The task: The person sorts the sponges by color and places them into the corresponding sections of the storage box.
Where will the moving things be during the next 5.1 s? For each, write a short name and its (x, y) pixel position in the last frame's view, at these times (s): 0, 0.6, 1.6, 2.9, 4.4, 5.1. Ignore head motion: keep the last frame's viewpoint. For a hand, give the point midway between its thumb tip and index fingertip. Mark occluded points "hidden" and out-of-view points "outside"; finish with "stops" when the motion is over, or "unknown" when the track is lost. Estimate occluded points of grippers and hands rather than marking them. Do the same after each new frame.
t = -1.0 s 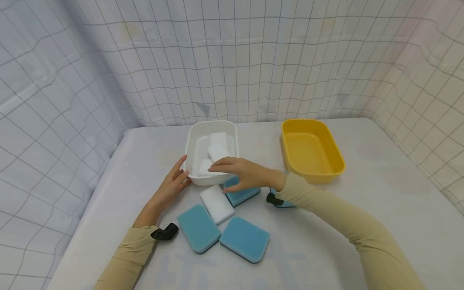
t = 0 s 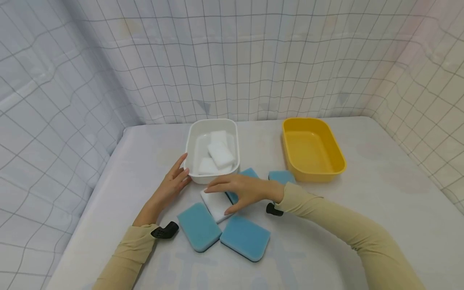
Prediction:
white sponge: (217, 205) (217, 205) (217, 205) (220, 202) (211, 162) (205, 163)
right hand: (208, 203) (206, 206) (205, 211) (210, 207) (199, 163) (194, 162)

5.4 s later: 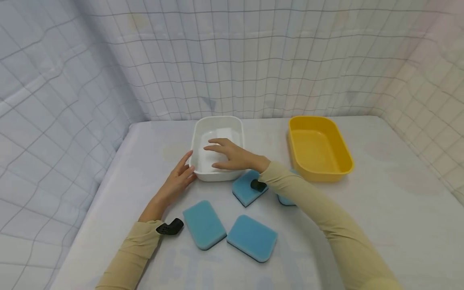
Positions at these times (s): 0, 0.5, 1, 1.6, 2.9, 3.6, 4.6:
left hand: (187, 159) (186, 158) (183, 159) (164, 151) (223, 198) (216, 214) (207, 226)
right hand: (201, 158) (207, 157) (220, 165) (265, 180) (343, 142) (333, 151) (333, 153)

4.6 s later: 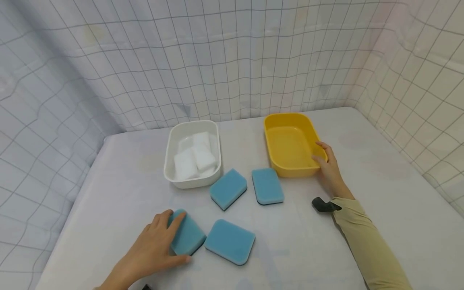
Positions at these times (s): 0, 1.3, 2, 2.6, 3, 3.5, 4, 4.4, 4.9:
blue scouring sponge: (186, 234) (204, 207) (234, 188) (250, 177) (259, 169) (268, 165) (280, 159) (287, 153) (293, 151)
left hand: (181, 234) (198, 204) (228, 186) (244, 175) (253, 168) (261, 162) (274, 157) (279, 151) (286, 150)

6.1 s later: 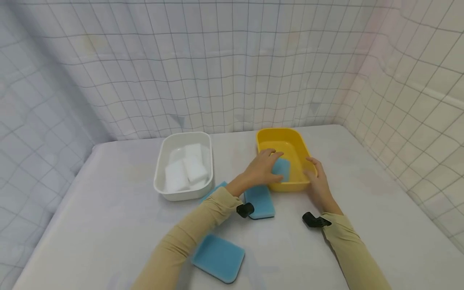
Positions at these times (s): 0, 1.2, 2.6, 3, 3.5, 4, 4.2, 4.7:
blue scouring sponge: (216, 190) (216, 190) (219, 211) (219, 209) (222, 209) stops
left hand: (275, 165) (237, 176) (225, 195) (221, 199) stops

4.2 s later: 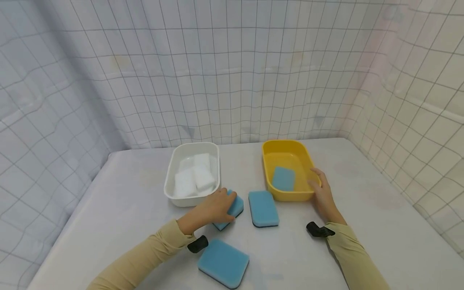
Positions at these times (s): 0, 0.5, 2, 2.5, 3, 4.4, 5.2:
blue scouring sponge: (229, 209) (232, 210) (246, 185) (252, 180) (256, 177) (279, 174) (288, 173)
left hand: (227, 208) (228, 207) (241, 181) (248, 177) (252, 174) (274, 170) (283, 169)

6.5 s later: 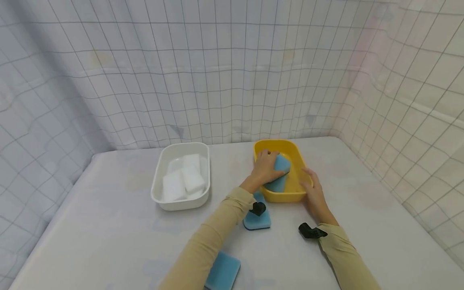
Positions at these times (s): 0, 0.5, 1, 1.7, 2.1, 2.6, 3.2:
left hand: (274, 162) (272, 161) (268, 160) (262, 169) (250, 181) (238, 203) (223, 230)

